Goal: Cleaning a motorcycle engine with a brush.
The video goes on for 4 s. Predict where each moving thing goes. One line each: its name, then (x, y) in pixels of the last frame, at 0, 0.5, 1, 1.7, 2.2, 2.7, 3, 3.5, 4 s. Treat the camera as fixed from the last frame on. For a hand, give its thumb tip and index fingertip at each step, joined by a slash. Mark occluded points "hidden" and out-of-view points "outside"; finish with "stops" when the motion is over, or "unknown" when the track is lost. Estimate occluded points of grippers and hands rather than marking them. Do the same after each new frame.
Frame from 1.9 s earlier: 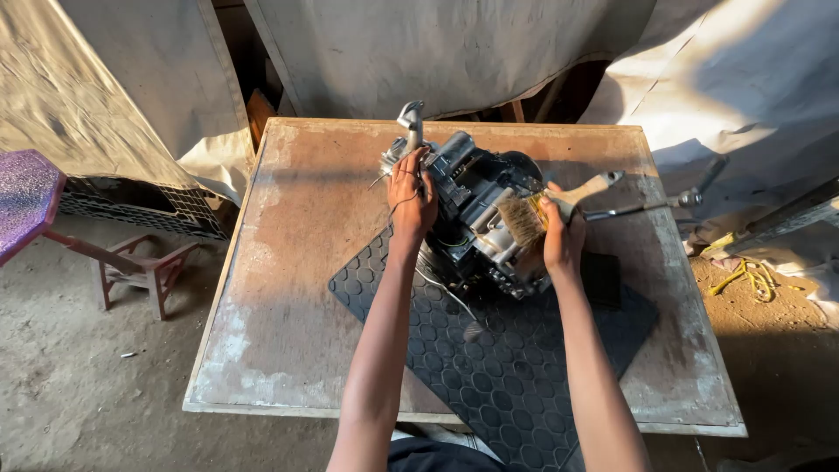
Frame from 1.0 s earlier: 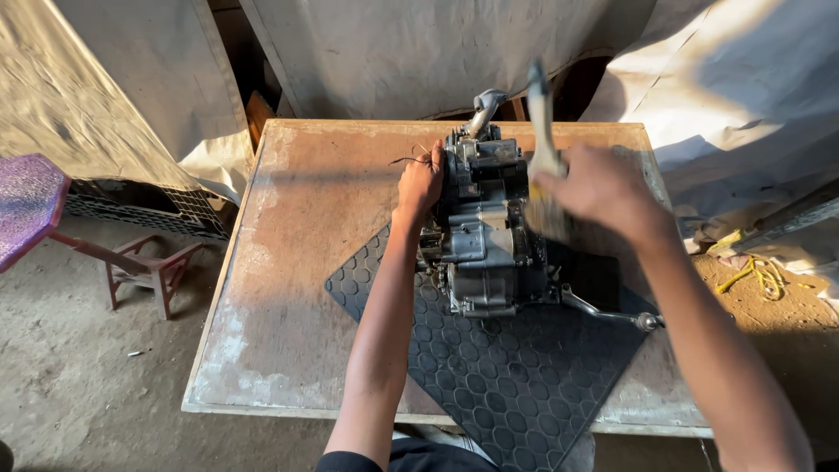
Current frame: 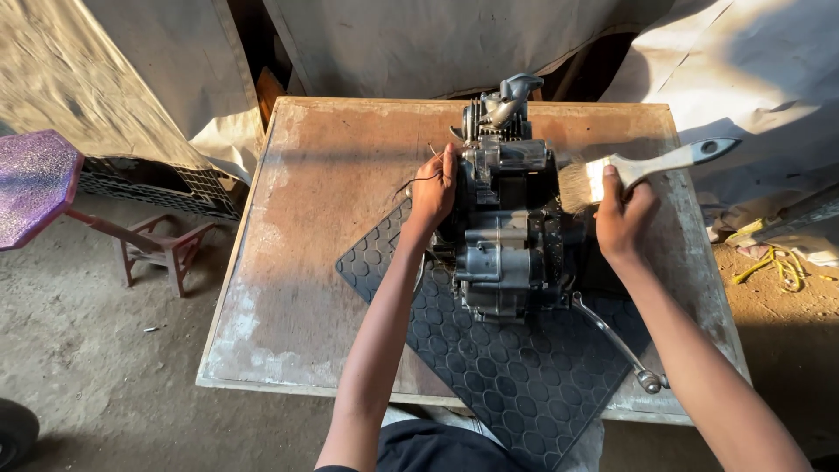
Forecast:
motorcycle engine: (503, 215) (501, 219) (489, 221) stops
wide paintbrush: (636, 170) (616, 174) (653, 207) (623, 208) (597, 206) (615, 230) (646, 223) (649, 236) (657, 239)
left hand: (453, 147)/(459, 171) (443, 155)/(464, 150) (393, 210)/(415, 194) (402, 177)/(412, 158) (429, 178)/(439, 166) (461, 186)/(440, 164) (458, 184)/(438, 164) (445, 184)/(437, 166) (443, 180)/(433, 163)
right hand: (611, 163)/(610, 198) (588, 164)/(589, 163) (626, 187)/(626, 183) (596, 195)/(595, 191) (568, 197)/(564, 193) (589, 215)/(582, 210) (630, 201)/(628, 198) (633, 223)/(630, 212) (636, 230)/(628, 217)

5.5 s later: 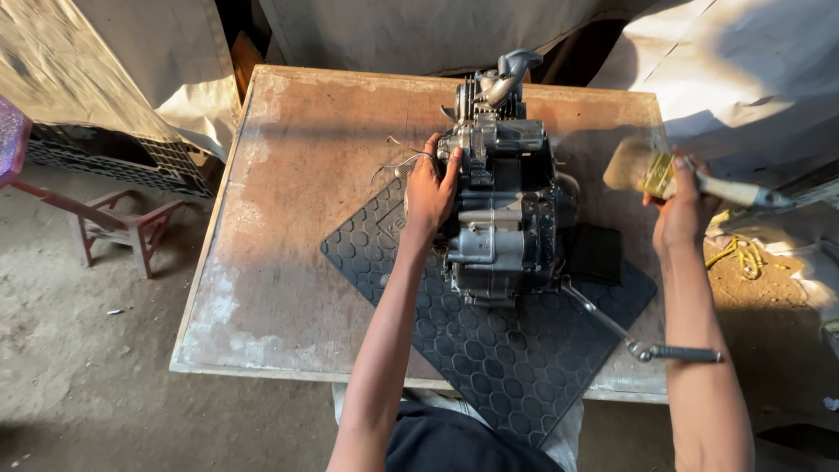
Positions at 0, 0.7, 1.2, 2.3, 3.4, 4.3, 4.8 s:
wide paintbrush: (691, 181) (642, 139) (596, 138) (614, 147) (646, 141) (599, 160) (597, 170)
right hand: (681, 161)/(680, 152) (609, 141)/(605, 118) (580, 132)/(580, 119) (600, 146)/(606, 137) (643, 130)/(647, 129) (587, 151)/(589, 139) (592, 159)/(587, 154)

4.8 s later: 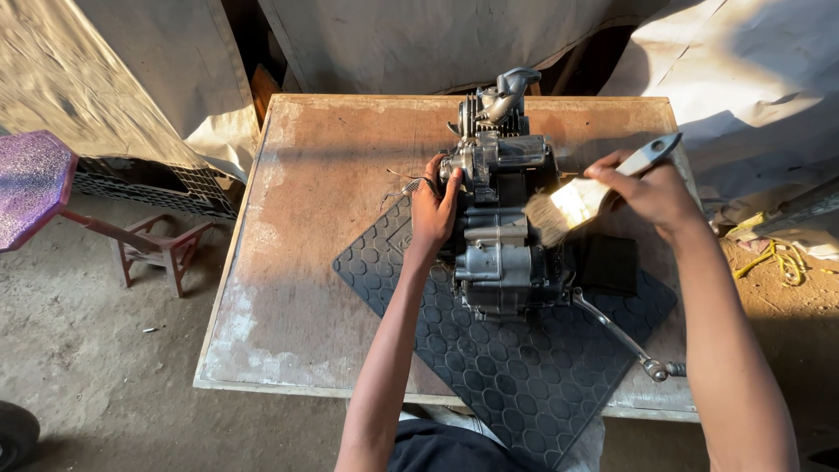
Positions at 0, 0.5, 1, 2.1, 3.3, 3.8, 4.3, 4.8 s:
wide paintbrush: (603, 187) (611, 186) (600, 190) (585, 187) (616, 155) (599, 176) (573, 195) (598, 192)
right hand: (597, 177)/(592, 172) (616, 170)/(608, 169) (599, 175)/(590, 176) (568, 171)/(574, 175) (620, 148)/(621, 140) (593, 161)/(593, 162) (564, 187)/(560, 186) (597, 179)/(590, 182)

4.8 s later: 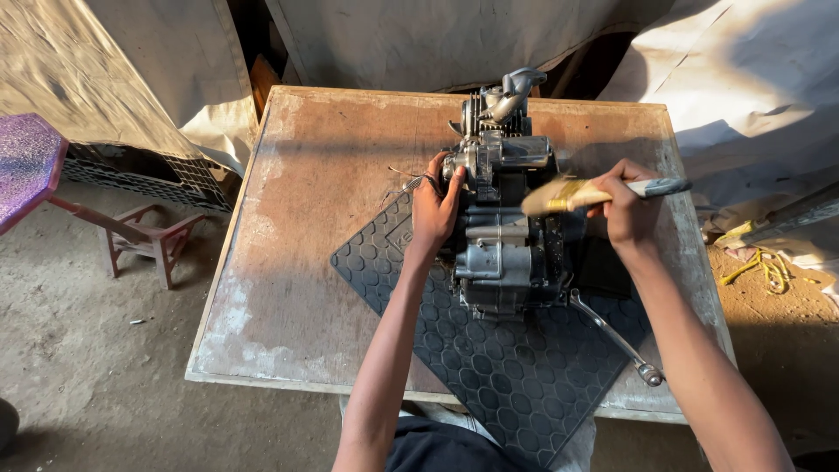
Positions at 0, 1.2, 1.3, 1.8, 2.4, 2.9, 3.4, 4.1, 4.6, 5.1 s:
wide paintbrush: (599, 193) (612, 187) (622, 187) (591, 177) (605, 180) (591, 175) (594, 171) (590, 183) (602, 186) (596, 180)
right hand: (599, 179)/(591, 182) (617, 169)/(608, 165) (628, 164)/(623, 162) (572, 180)/(584, 167) (578, 184)/(579, 170) (573, 182)/(569, 167) (575, 171)/(576, 156) (567, 189)/(569, 181) (577, 196)/(581, 195) (574, 182)/(573, 176)

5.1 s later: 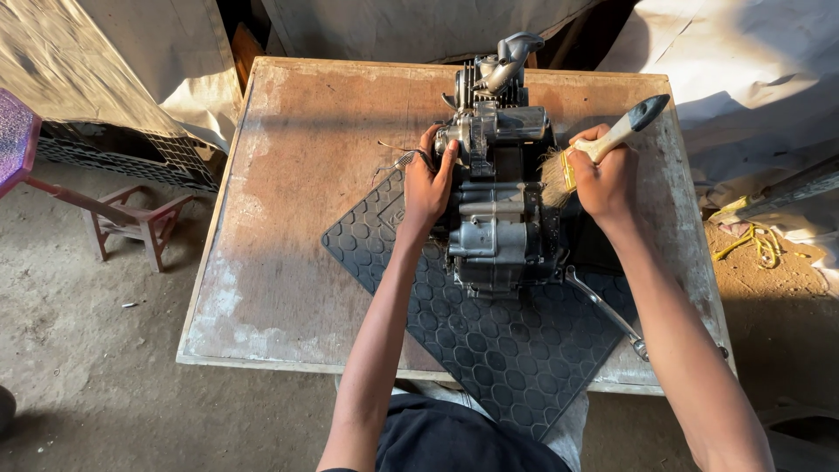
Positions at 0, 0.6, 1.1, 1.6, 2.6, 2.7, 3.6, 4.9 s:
wide paintbrush: (595, 151) (605, 147) (610, 153) (611, 156) (609, 155) (609, 156) (595, 156) (619, 211)
right hand: (573, 153)/(572, 148) (591, 139)/(594, 127) (581, 153)/(585, 150) (583, 163)/(582, 162) (577, 155)/(577, 155) (576, 159)/(576, 160) (585, 138)/(592, 127) (596, 204)/(596, 187)

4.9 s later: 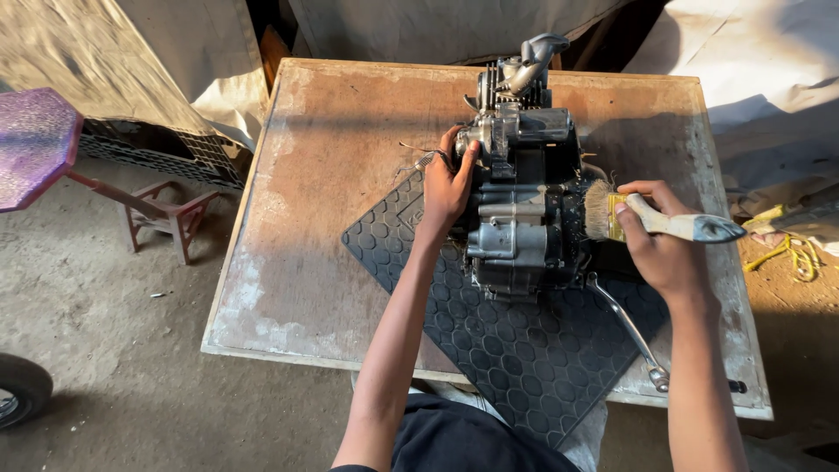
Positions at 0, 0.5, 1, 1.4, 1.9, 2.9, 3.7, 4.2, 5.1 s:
wide paintbrush: (646, 219) (614, 164) (617, 152) (633, 150) (628, 152) (619, 150) (629, 148) (627, 159) (638, 149)
right hand: (623, 211)/(623, 194) (602, 173)/(600, 156) (592, 151)/(593, 138) (604, 150)/(602, 141) (603, 145)/(599, 138) (596, 149)/(595, 147) (612, 137)/(613, 129) (594, 168)/(593, 168) (612, 145)/(604, 142)

